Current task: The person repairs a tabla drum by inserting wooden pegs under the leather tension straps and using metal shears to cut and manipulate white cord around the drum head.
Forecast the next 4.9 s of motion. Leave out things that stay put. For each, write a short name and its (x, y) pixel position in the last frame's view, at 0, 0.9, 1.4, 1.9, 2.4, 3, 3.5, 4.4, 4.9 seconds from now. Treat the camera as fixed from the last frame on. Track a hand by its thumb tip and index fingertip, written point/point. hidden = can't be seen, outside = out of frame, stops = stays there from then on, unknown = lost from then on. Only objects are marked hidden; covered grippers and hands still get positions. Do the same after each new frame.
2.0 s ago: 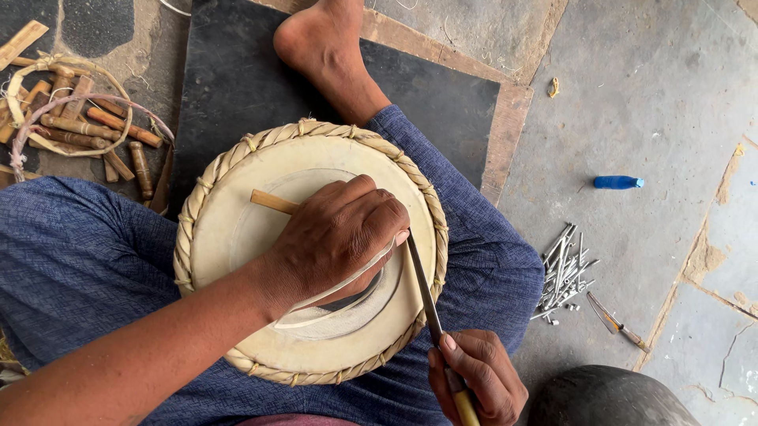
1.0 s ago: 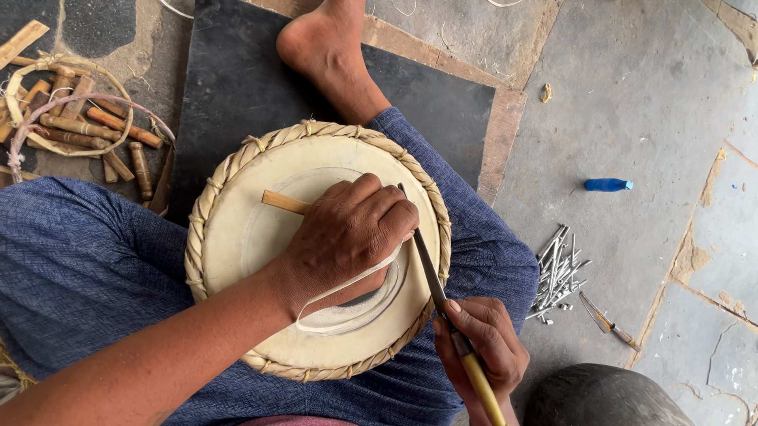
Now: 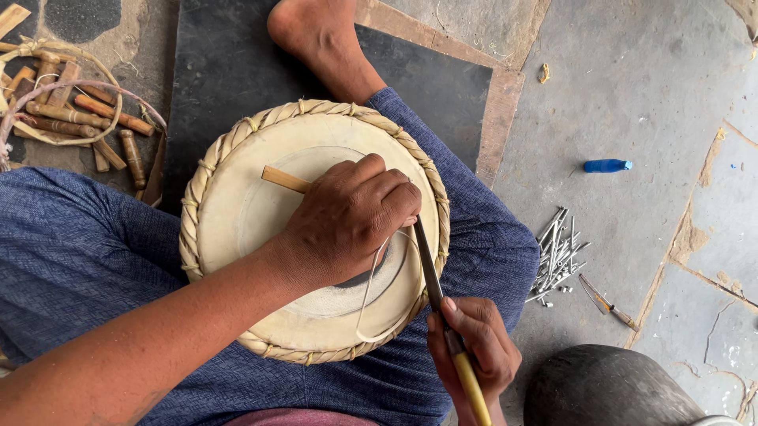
tabla drum with braided rim: (315, 232) (315, 227) (314, 224) (314, 239) (334, 251) (333, 246) (330, 242) (331, 240) (325, 237)
long metal blade with yellow handle: (443, 322) (429, 344) (411, 362) (498, 332) (477, 192) (458, 186) (457, 185) (496, 216) (486, 253)
flat bamboo stick: (301, 186) (314, 180) (321, 174) (346, 211) (346, 211) (346, 211) (279, 237) (280, 249) (280, 239)
thin white cord strip: (364, 302) (342, 310) (322, 310) (251, 117) (217, 189) (279, 187) (279, 187) (330, 134) (334, 103)
left hand: (409, 212)/(405, 208) (418, 224)/(408, 219) (420, 232)/(416, 220) (206, 158)/(234, 149) (226, 143)/(267, 129) (304, 240)/(292, 200) (389, 200)/(376, 193) (387, 204)/(384, 161) (383, 201)/(386, 172)
right hand: (433, 312)/(447, 305) (419, 340)/(434, 334) (398, 368)/(419, 358) (487, 344)/(510, 327) (472, 205)/(482, 190) (445, 191)/(457, 174) (443, 188)/(457, 172) (482, 223)/(505, 206) (472, 256)/(495, 240)

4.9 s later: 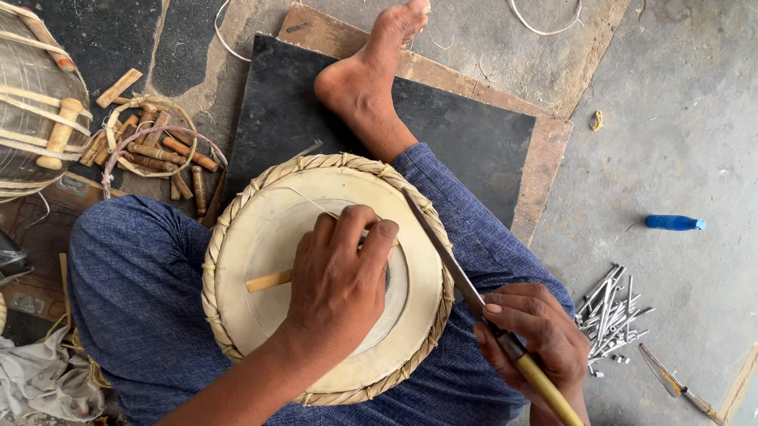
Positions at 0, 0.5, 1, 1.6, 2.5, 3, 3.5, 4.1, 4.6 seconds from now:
tabla drum with braided rim: (328, 279) (328, 281) (325, 276) (321, 277) (312, 274) (306, 274) (308, 269) (301, 271) (327, 279)
long metal blade with yellow handle: (488, 317) (473, 316) (467, 322) (456, 332) (443, 347) (435, 380) (429, 373) (426, 391) (463, 301)
flat bamboo stick: (283, 278) (281, 270) (282, 262) (287, 253) (292, 236) (301, 222) (313, 216) (318, 204) (344, 239)
thin white cord strip: (278, 188) (325, 210) (278, 168) (281, 144) (272, 148) (256, 177) (237, 185) (187, 232) hidden
left hand: (384, 251)/(387, 224) (387, 251)/(391, 233) (381, 250)/(389, 237) (381, 249)/(385, 243) (384, 254)/(388, 243) (382, 258)/(389, 252) (387, 257)/(384, 255) (380, 268)/(381, 263) (225, 230)/(249, 192)
right hand: (475, 317)/(497, 305) (460, 319)/(471, 304) (457, 331)/(465, 319) (451, 340)/(461, 330) (439, 352)/(450, 349) (429, 383)/(441, 381) (423, 373)/(433, 371) (415, 404)/(433, 401) (455, 307)/(479, 301)

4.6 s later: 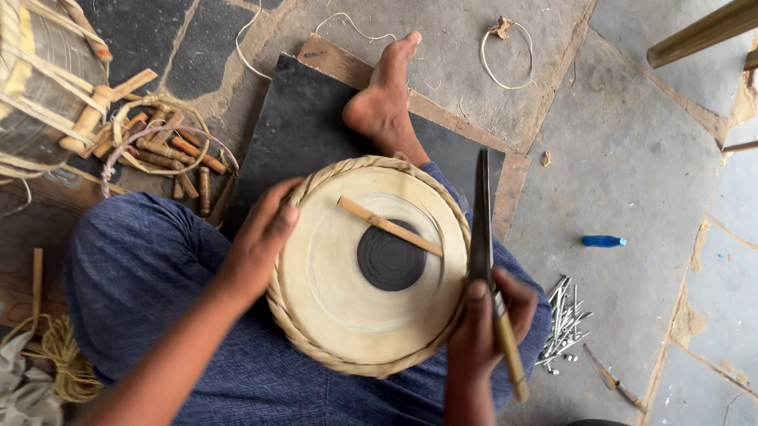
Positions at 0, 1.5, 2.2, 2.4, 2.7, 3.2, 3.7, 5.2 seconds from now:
long metal blade with yellow handle: (489, 280) (481, 289) (476, 313) (474, 307) (469, 331) (467, 328) (457, 352) (486, 222)
flat bamboo stick: (390, 227) (335, 237) (338, 223) (340, 223) (344, 218) (347, 219) (349, 209) (375, 224)
thin white cord strip: hidden (392, 152) (408, 155) (411, 159) (416, 164) (422, 161) (425, 165) (369, 140)
left hand: (292, 213)/(298, 186) (420, 231)/(426, 217) (424, 235)/(427, 225) (422, 233)/(428, 226) (423, 237)/(427, 233) (426, 240)/(430, 237) (425, 245)/(432, 239) (310, 227)/(295, 200)
right hand: (484, 285)/(502, 280) (473, 294)/(483, 275) (470, 325)/(484, 310) (469, 315)/(480, 300) (463, 340)/(476, 327) (460, 335)/(472, 323) (452, 356)/(466, 345) (482, 229)/(489, 218)

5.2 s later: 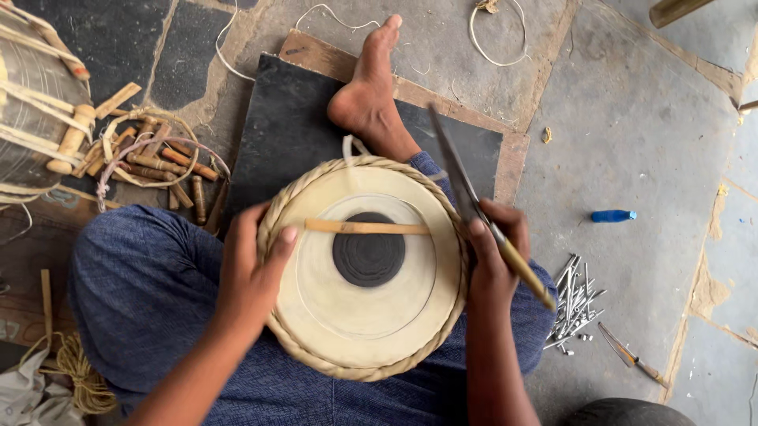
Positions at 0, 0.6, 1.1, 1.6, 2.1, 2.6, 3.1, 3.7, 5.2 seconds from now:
tabla drum with braided rim: (364, 267) (364, 267) (364, 255) (366, 253) (362, 254) (359, 252) (356, 256) stops
long metal blade with yellow handle: (481, 217) (512, 247) (478, 281) (476, 292) (472, 290) (471, 317) (463, 335) (460, 331) (476, 281)
flat bamboo stick: (367, 227) (363, 231) (328, 228) (335, 219) (335, 210) (343, 199) (348, 199) (354, 196) (395, 227)
thin white cord strip: (353, 141) (353, 141) (399, 134) (420, 135) (429, 135) (437, 131) (452, 147) stops
left hand: (301, 235)/(285, 207) (397, 231)/(416, 183) (416, 226)/(418, 213) (415, 224)/(416, 215) (415, 224)/(415, 221) (421, 233)/(422, 223) (417, 234)/(417, 230) (413, 239)/(421, 233) (311, 179)/(318, 158)
right hand: (476, 224)/(484, 213) (502, 251)/(514, 239) (467, 289)/(477, 266) (472, 302)/(481, 286) (469, 300)/(478, 283) (467, 325)/(479, 313) (460, 342)/(473, 331) (455, 339)/(468, 329) (469, 284)/(485, 274)

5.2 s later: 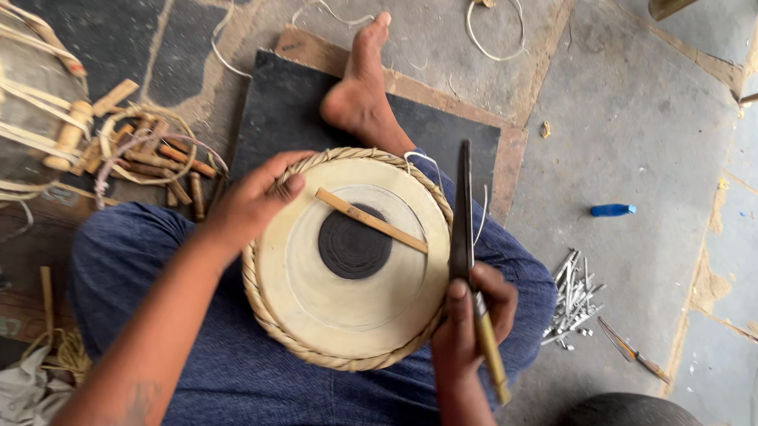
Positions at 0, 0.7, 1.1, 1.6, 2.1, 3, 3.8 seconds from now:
tabla drum with braided rim: (351, 258) (368, 280) (369, 268) (364, 255) (363, 247) stops
long metal blade with yellow handle: (471, 279) (473, 234) (492, 230) (492, 270) (483, 256) (485, 270) (484, 282)
flat bamboo stick: (372, 221) (372, 221) (390, 219) (352, 198) (347, 196) (347, 189) (353, 178)
thin white cord strip: (436, 168) (436, 168) (436, 168) (424, 95) (407, 81) (403, 84) (419, 85)
left hand: (302, 179)/(310, 156) (296, 264)/(277, 236) (387, 231)/(388, 181) (410, 219)/(406, 207) (406, 223)/(400, 206) (404, 227)/(408, 207) (405, 222)/(411, 210)
right hand: (464, 282)/(481, 272) (462, 245)/(475, 233) (481, 239)/(494, 228) (483, 275)/(494, 249) (478, 267)/(483, 242) (483, 282)/(487, 260) (484, 295)/(490, 275)

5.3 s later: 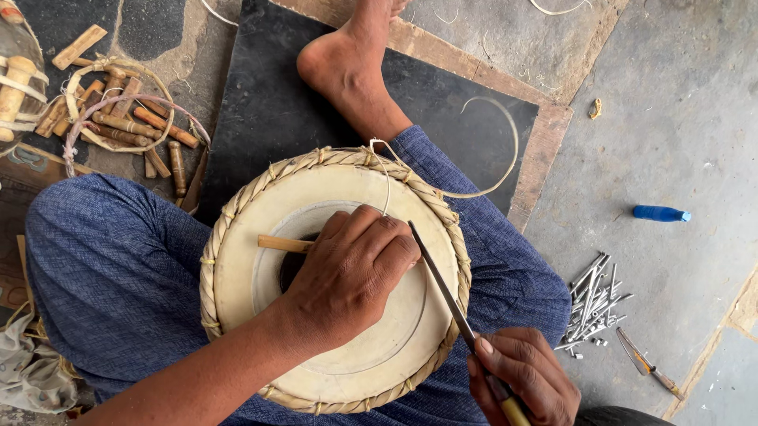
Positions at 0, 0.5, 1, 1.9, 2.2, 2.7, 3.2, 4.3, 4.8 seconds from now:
tabla drum with braided rim: (335, 280) (326, 282) (321, 278) (319, 274) (314, 278) (332, 278) (333, 290) (338, 277) (334, 272)
long metal blade with yellow handle: (473, 341) (466, 359) (457, 358) (440, 384) (422, 401) (491, 262) (512, 242) (475, 312) (464, 328)
flat bamboo stick: (302, 246) (295, 246) (295, 242) (307, 234) (307, 239) (337, 298) (337, 298) (306, 261) (308, 252)
thin white cord strip: (415, 175) (413, 199) (418, 210) (424, 216) (421, 231) (386, 175) (386, 175) (443, 137) (441, 145)
left hand: (402, 259)/(408, 252) (407, 261)/(407, 256) (400, 263)/(411, 264) (405, 274)/(416, 277) (400, 287)/(412, 286) (256, 206)/(280, 168) (366, 268)/(368, 217) (396, 251)/(405, 234) (401, 252)/(409, 236)
right hand: (469, 353)/(481, 340) (462, 369)/(475, 359) (451, 364)/(463, 353) (433, 387)/(447, 383) (414, 408)/(431, 403) (488, 276)/(506, 256) (505, 258)/(519, 235) (464, 313)/(473, 302) (458, 334)/(471, 325)

